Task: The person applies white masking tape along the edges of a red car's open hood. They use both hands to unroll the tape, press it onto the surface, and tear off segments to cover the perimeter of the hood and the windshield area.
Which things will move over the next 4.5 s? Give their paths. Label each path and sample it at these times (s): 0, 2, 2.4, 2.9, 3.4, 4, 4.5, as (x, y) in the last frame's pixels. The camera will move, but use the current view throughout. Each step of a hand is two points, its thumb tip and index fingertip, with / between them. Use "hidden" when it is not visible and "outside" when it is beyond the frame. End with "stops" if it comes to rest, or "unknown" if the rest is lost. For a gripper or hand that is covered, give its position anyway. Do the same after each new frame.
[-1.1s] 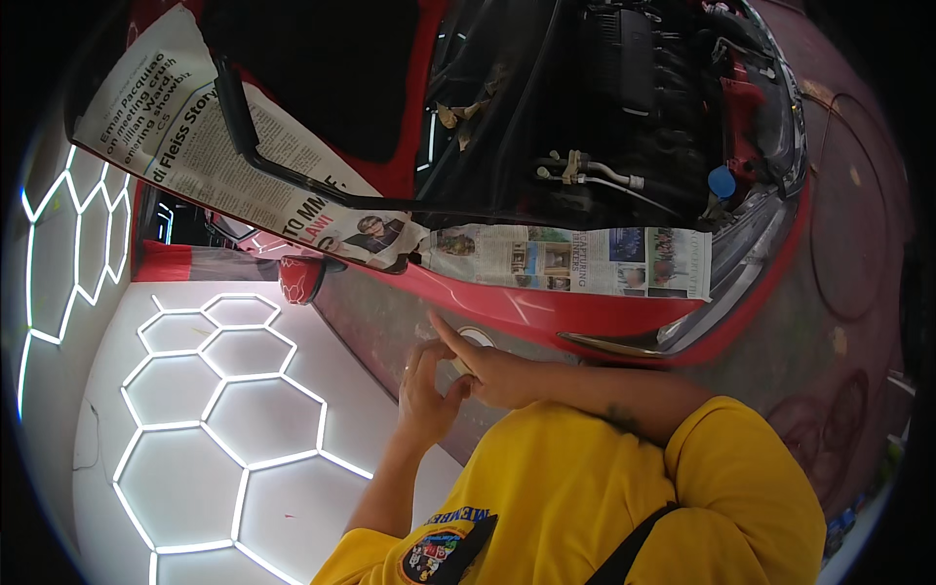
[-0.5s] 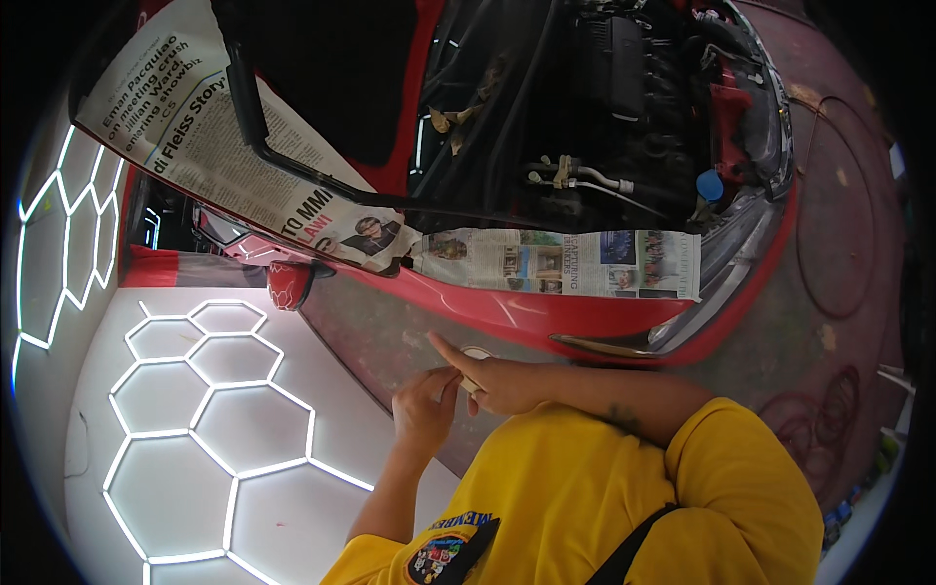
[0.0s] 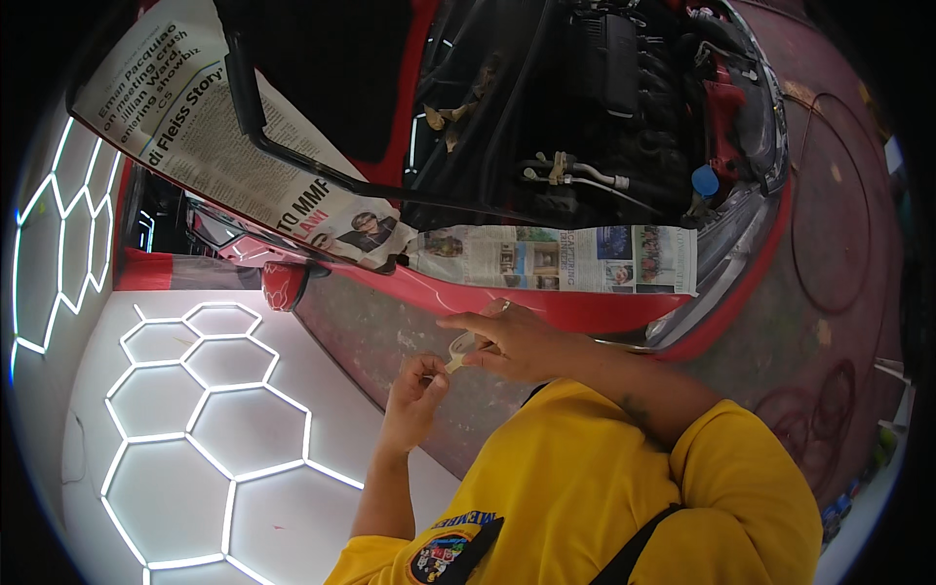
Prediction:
roll of masking tape: (469, 348) (450, 218) (447, 218) (436, 222) (436, 229) (445, 277) (458, 327)
left hand: (446, 375)/(439, 371) (413, 296)/(381, 248) (413, 274)/(373, 236) (414, 277)/(372, 234) (408, 267)/(361, 234) (422, 311)/(407, 288) (441, 355)/(433, 338)
right hand: (473, 357)/(442, 319) (364, 227)/(401, 190) (387, 224)/(387, 228) (364, 228)/(371, 232) (370, 225)/(391, 231) (440, 301)/(448, 212) (457, 378)/(413, 302)

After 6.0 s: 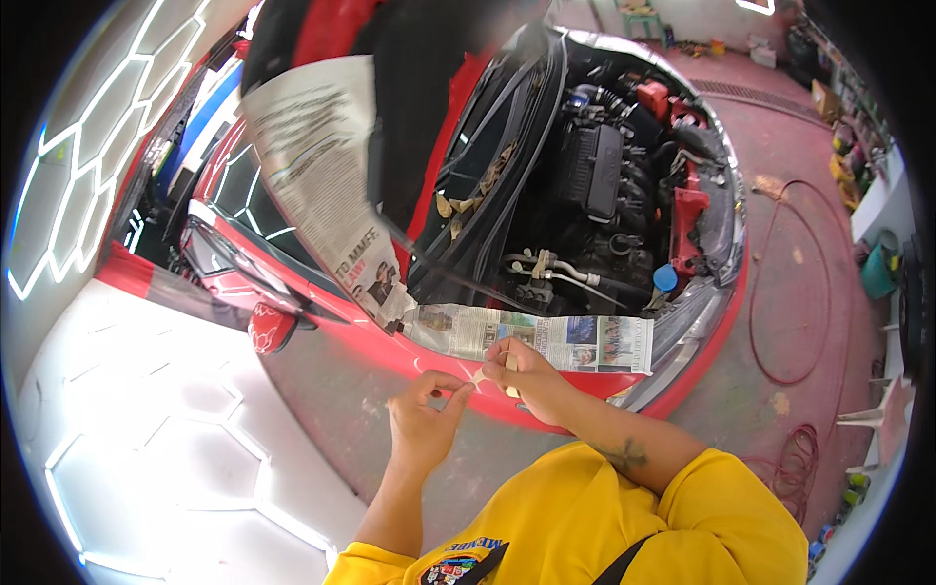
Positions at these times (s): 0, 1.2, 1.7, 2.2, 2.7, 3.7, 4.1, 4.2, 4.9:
roll of masking tape: (510, 374) (423, 256) (429, 253) (576, 247) (811, 450) (722, 328) (639, 55) (634, 44) outside
left hand: (467, 390)/(459, 388) (394, 279)/(346, 248) (428, 295)/(374, 256) (394, 334)/(362, 302) (446, 375)/(425, 346) (333, 112)/(275, 67) (310, 134)/(280, 95) (279, 151)/(260, 105) (272, 151)/(241, 134)
right hand: (484, 373)/(479, 371) (378, 274)/(374, 291) (380, 292)/(402, 289) (538, 263)/(539, 242) unknown

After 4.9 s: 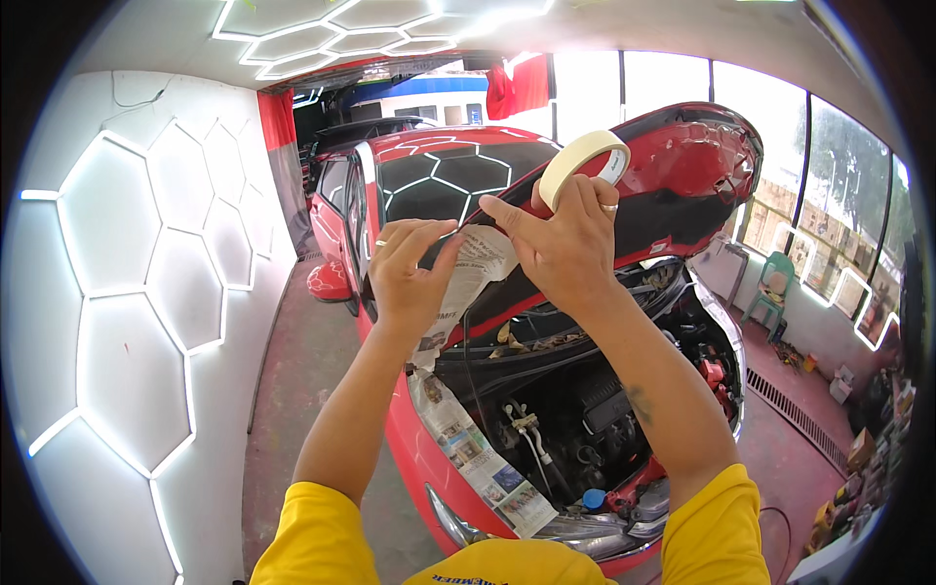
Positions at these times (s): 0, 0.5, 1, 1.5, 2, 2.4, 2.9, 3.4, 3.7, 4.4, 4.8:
roll of masking tape: (585, 170) (572, 180) (573, 189) (568, 190) (561, 169) (616, 220) (598, 302) (590, 370) (589, 422) (578, 428) (607, 386)
left hand: (455, 240)/(451, 221) (473, 246)/(474, 238) (471, 238)/(471, 230) (467, 235)/(442, 216) (472, 236)/(446, 198) (475, 241)/(463, 197) (484, 290)/(475, 240) (567, 407)/(567, 367) (568, 450)/(566, 423) (552, 442)/(550, 432) (535, 401)/(529, 391)
right hand: (514, 222)/(492, 202) (505, 230)/(488, 220) (523, 241)/(507, 235) (516, 239)/(500, 237) (491, 227)/(490, 217) (564, 254)/(606, 188) (588, 345)/(642, 264) (575, 413)/(602, 341) (574, 458)/(595, 398) (574, 463)/(583, 404) (607, 383)/(605, 353)

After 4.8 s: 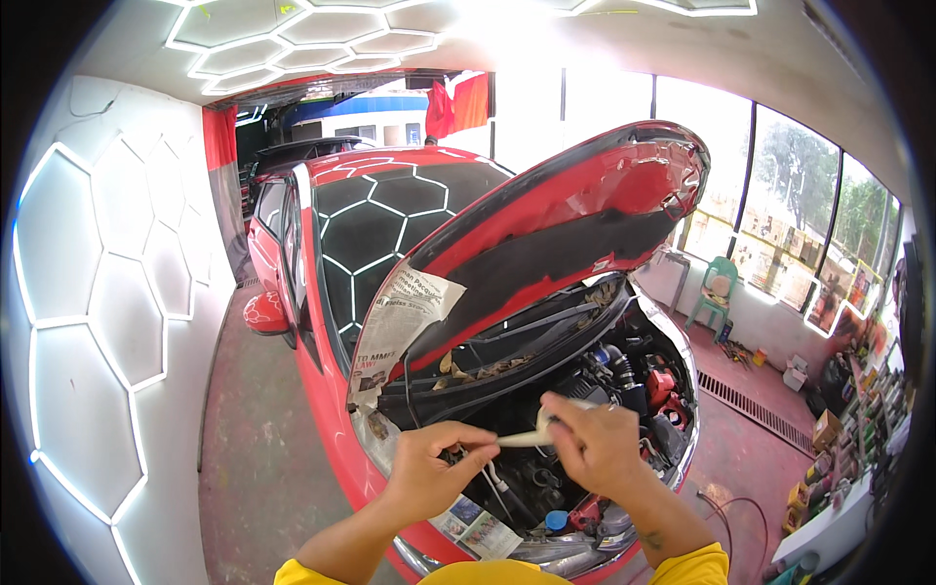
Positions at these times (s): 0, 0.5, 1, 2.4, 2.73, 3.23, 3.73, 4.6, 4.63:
roll of masking tape: (562, 423) (578, 200) (583, 231) (641, 196) (642, 194) (633, 194) (541, 274) (562, 304) (560, 305)
left hand: (487, 444)/(480, 434) (407, 229)/(399, 220) (435, 228)/(447, 202) (593, 132)/(598, 84) (600, 134)/(603, 87) (426, 238)/(425, 173) (480, 323)/(450, 247) (435, 319)/(434, 313) (434, 320)/(433, 314)
right hand: (562, 419)/(557, 389) (495, 230)/(475, 199) (489, 244)/(481, 234) (569, 195)/(574, 163) (574, 200)/(574, 163) (557, 210)/(560, 156) (544, 297)/(596, 195) (562, 298)/(548, 258) (564, 297)/(550, 257)

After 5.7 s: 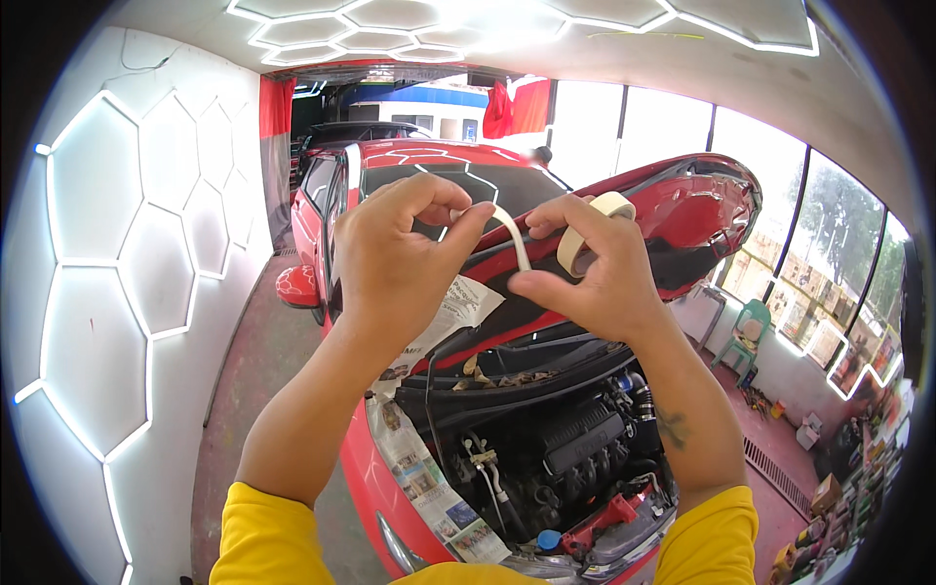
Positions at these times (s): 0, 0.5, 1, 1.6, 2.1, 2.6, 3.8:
roll of masking tape: (597, 234) (624, 204) stops
left hand: (481, 214)/(461, 207) (448, 265)/(443, 247) (440, 270)/(437, 259) (443, 271)/(444, 266) (446, 265)/(431, 221) (446, 261)/(428, 208) (445, 260)/(425, 194)
right hand: (522, 264)/(537, 233) (548, 223)/(542, 209) (545, 222)/(549, 214) (540, 222)/(547, 215) (543, 220)/(547, 212) (540, 218)/(549, 216) (535, 213)/(550, 207)

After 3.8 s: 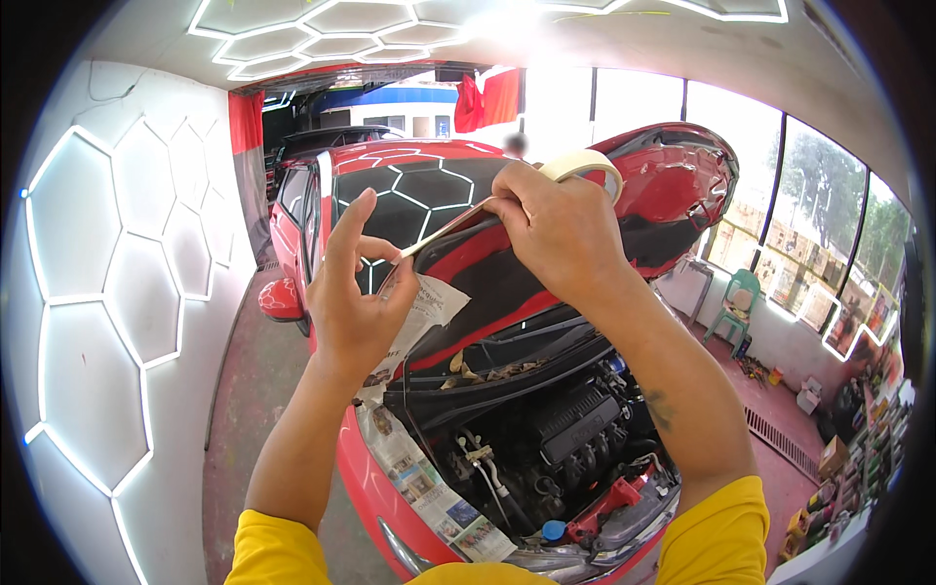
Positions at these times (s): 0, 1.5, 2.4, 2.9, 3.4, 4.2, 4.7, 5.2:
roll of masking tape: (581, 181) (601, 378) (601, 423) (576, 446) (580, 393) (660, 410) (623, 415) (683, 222)
left hand: (404, 261)/(372, 196) (400, 293)/(374, 232) (595, 450)/(593, 409) (556, 454)/(558, 440) (503, 414)/(498, 412) (497, 501)/(498, 493) (544, 453)/(543, 447) (505, 305)/(505, 285)
right hand: (491, 202)/(505, 193) (576, 391)/(596, 328) (595, 457)/(595, 380) (571, 478)/(563, 411) (580, 396)/(574, 357) (664, 381)/(655, 374) (584, 456)/(584, 439) (599, 250)/(607, 247)

